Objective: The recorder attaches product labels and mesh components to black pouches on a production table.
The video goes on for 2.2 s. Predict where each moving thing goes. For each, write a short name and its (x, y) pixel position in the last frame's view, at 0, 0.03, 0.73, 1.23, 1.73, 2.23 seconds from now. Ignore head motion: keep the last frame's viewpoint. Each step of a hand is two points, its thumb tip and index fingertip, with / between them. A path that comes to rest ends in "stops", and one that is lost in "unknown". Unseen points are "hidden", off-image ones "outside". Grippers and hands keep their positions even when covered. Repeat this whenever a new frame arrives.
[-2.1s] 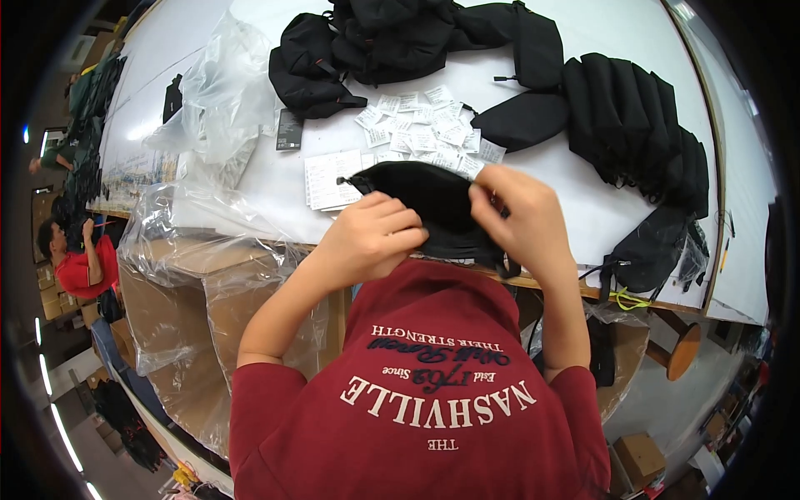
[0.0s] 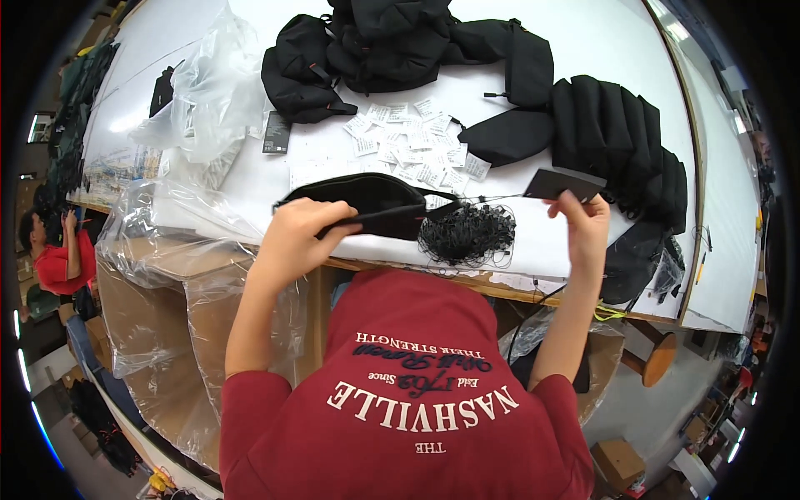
black zippered pouch: (365, 204) (370, 209) (418, 255) (422, 250) (373, 206) (345, 258)
black hang tag: (565, 185) (570, 179) (443, 220) hidden hidden hidden
left hand: (354, 230)/(348, 218) (358, 236)/(356, 224) (400, 273)/(401, 257) (398, 272)/(408, 262) (363, 242)/(378, 208) (326, 253)/(327, 251)
right hand: (559, 195)/(555, 190) (562, 188)/(554, 186) (457, 222)/(469, 240) (439, 291)/(442, 274) (422, 275)/(423, 256) (420, 271)/(427, 262)

